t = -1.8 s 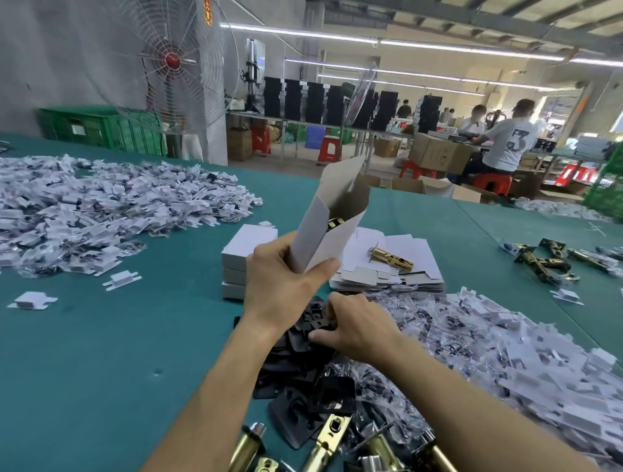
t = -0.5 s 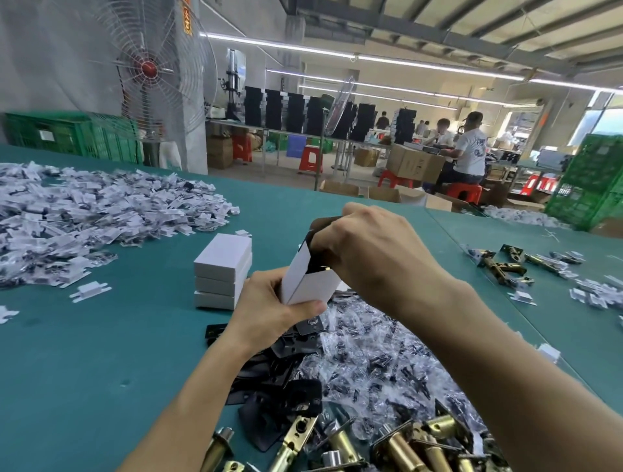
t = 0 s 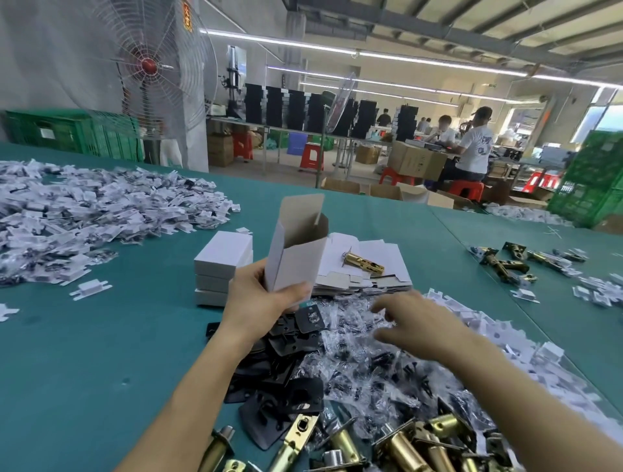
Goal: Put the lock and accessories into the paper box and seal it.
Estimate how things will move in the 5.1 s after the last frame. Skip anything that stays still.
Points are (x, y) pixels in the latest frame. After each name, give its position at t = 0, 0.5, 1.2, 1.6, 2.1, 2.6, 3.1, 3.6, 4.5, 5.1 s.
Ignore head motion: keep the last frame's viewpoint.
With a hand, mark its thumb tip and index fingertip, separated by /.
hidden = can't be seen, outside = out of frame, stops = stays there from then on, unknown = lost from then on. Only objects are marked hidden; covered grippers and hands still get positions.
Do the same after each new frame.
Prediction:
white paper box: (296, 251) (311, 265) (321, 277) (325, 280) (325, 278) (353, 336) (357, 345) (356, 346) (355, 346) (356, 321)
small clear bag of screws: hidden (364, 320) (351, 241) (329, 255) (338, 256) hidden hidden hidden hidden hidden
left hand: (315, 288)/(304, 267) (325, 296)/(318, 273) (336, 315)/(327, 294) (338, 316)/(336, 292) (337, 314)/(335, 287) (357, 336)/(340, 291) (361, 337)/(361, 314) (353, 332)/(350, 313) (340, 313)/(348, 311) (349, 314)/(342, 277)
right hand: (371, 330)/(368, 309) (362, 329)/(359, 322) (363, 231)/(363, 213) (340, 251)/(334, 247) (356, 271)/(363, 233) (371, 324)/(365, 321) (377, 326)/(366, 320) (382, 322)/(375, 310) (374, 326)/(370, 315) (382, 308)/(382, 287)

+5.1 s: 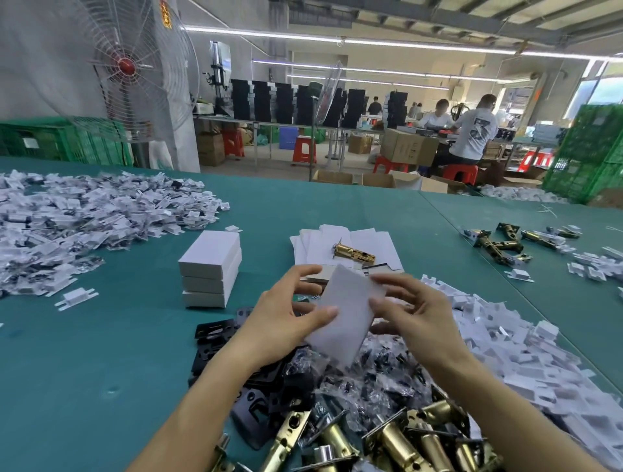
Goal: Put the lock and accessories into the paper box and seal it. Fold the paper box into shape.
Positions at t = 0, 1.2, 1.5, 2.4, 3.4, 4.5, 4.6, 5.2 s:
white paper box: (344, 313) (204, 238) stops
white paper box: hidden hidden (336, 252) (335, 250) (319, 211) (316, 280) (316, 284) (309, 283)
left hand: (335, 306)/(327, 269) (232, 242)/(177, 249) (237, 251)/(181, 253) (332, 266)/(325, 268) (278, 230)/(278, 240) (342, 305)/(296, 212) (342, 306)/(308, 220) (345, 293)/(312, 260)
right hand: (369, 298)/(368, 277) (334, 281)/(328, 276) (369, 263)/(354, 260) (368, 254)/(363, 259) (364, 244)/(371, 232) (331, 268)/(336, 264) (331, 270)/(339, 260) (330, 274)/(317, 286)

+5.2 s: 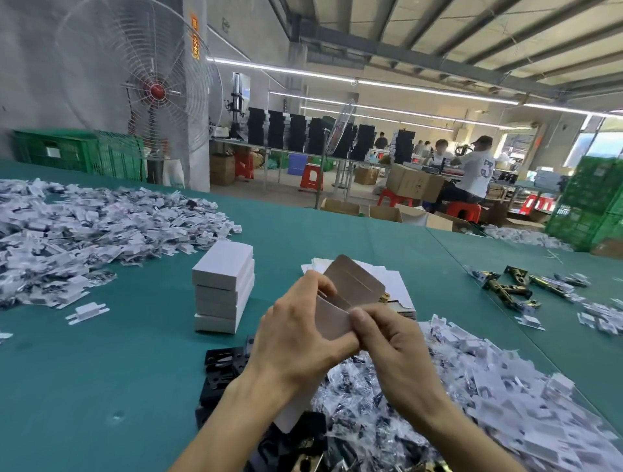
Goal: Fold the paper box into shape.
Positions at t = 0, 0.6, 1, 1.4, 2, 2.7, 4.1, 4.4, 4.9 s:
white paper box: (333, 319) (341, 319) (337, 320) (344, 320) (338, 315) (333, 322) (336, 363) (331, 355) (369, 282)
left hand: (368, 332)/(336, 296) (357, 344)/(337, 296) (357, 354)/(333, 279) (358, 358)/(344, 278) (356, 349)/(339, 260) (364, 338)/(330, 282) (362, 318)/(356, 278) (358, 306)/(354, 283) (325, 261)/(301, 256)
right hand: (355, 312)/(339, 323) (353, 314)/(362, 282) (358, 313)/(353, 302) (361, 308)/(361, 303) (364, 307)/(351, 288) (356, 318)/(350, 295) (378, 314)/(366, 294) (375, 319)/(362, 297) (385, 294)/(402, 256)

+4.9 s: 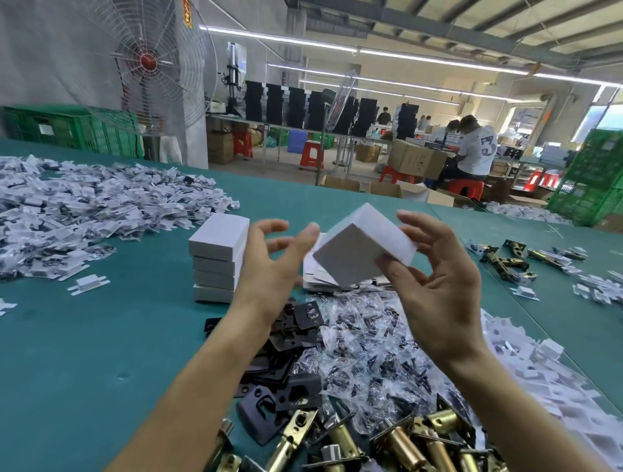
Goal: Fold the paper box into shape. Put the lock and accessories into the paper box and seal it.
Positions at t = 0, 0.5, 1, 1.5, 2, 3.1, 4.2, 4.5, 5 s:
white paper box: (362, 246) (278, 236) (260, 223) (262, 225) (263, 221) (323, 306) (295, 241) (299, 241) (342, 273)
brass door latch: (220, 440) (220, 440) (220, 440) (206, 452) (212, 442) (370, 220) hidden hidden hidden
left hand: (318, 225)/(295, 223) (318, 249)/(280, 211) (297, 225)/(260, 208) (297, 234)/(250, 210) (301, 235)/(248, 205) (331, 312)/(359, 308) (315, 257)/(309, 244) (318, 263)/(313, 246) (364, 301)/(358, 279)
right hand: (379, 259)/(395, 219) (312, 330)/(298, 297) (222, 422)/(188, 407) (205, 455)/(189, 424) (215, 439)/(201, 406) (371, 220)/(386, 173) (319, 353)/(313, 346) (359, 317)/(352, 317) (467, 345)/(455, 327)

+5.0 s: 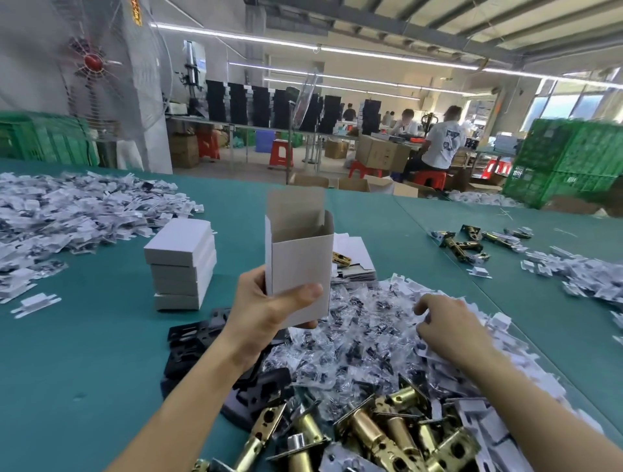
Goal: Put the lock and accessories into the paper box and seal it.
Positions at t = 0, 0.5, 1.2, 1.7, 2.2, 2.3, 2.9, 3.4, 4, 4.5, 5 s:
white paper box: (299, 268) (302, 269) (289, 263) (298, 275) (299, 272) (301, 273) (279, 252) (284, 259) (236, 223) (230, 225) (249, 235)
white plastic insert: hidden hidden hidden (415, 286) (343, 224) (326, 234) (287, 218) hidden hidden hidden hidden
black strike plate: hidden hidden hidden hidden hidden hidden hidden hidden hidden (245, 314) (328, 201)
left hand: (320, 293)/(315, 272) (321, 295)/(320, 274) (310, 286)/(307, 268) (317, 298)/(314, 279) (316, 304)/(309, 287) (316, 302)/(309, 288) (304, 270)/(287, 281) (297, 281)/(291, 277) (256, 252)/(242, 246) (251, 251)/(237, 240) (265, 263)/(256, 248)
right hand: (427, 325)/(416, 310) (429, 323)/(421, 319) (416, 287)/(409, 295) (425, 286)/(413, 283) (357, 213)/(342, 208) (338, 221)/(325, 217) (297, 212)/(287, 191) (311, 231)/(288, 197) (244, 337)/(261, 329) (239, 317)/(259, 319) (347, 205)/(334, 196)

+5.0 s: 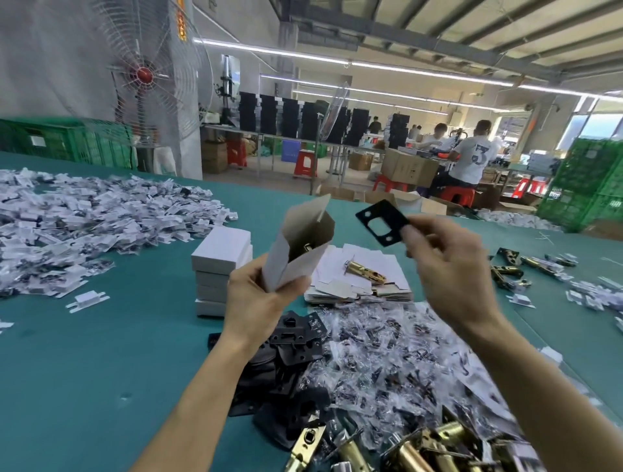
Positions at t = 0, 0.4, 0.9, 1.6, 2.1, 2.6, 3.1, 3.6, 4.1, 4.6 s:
white paper box: (298, 251) (321, 274) (319, 273) (315, 268) (339, 288) (344, 301) (345, 298) (351, 304) (375, 339) (374, 353)
black strike plate: (384, 223) (331, 258) (324, 261) hidden hidden hidden hidden hidden hidden hidden
small clear bag of screws: hidden hidden hidden (394, 326) (345, 254) (344, 274) (347, 274) hidden hidden hidden
left hand: (311, 279)/(304, 265) (335, 303)/(330, 277) (338, 304)/(330, 279) (330, 301)/(317, 280) (353, 322)/(349, 299) (354, 332)/(349, 301) (355, 328)/(350, 293) (357, 335)/(358, 304) (381, 353)/(382, 324) (377, 343)/(377, 318)
right hand: (402, 227)/(391, 218) (349, 244)/(336, 237) (336, 241)/(319, 246) (386, 322)/(394, 327) (346, 256)/(344, 237) (350, 262)/(352, 282) (356, 265)/(346, 267) (366, 287)/(349, 275) (382, 321)/(376, 318) (384, 337)/(368, 316)

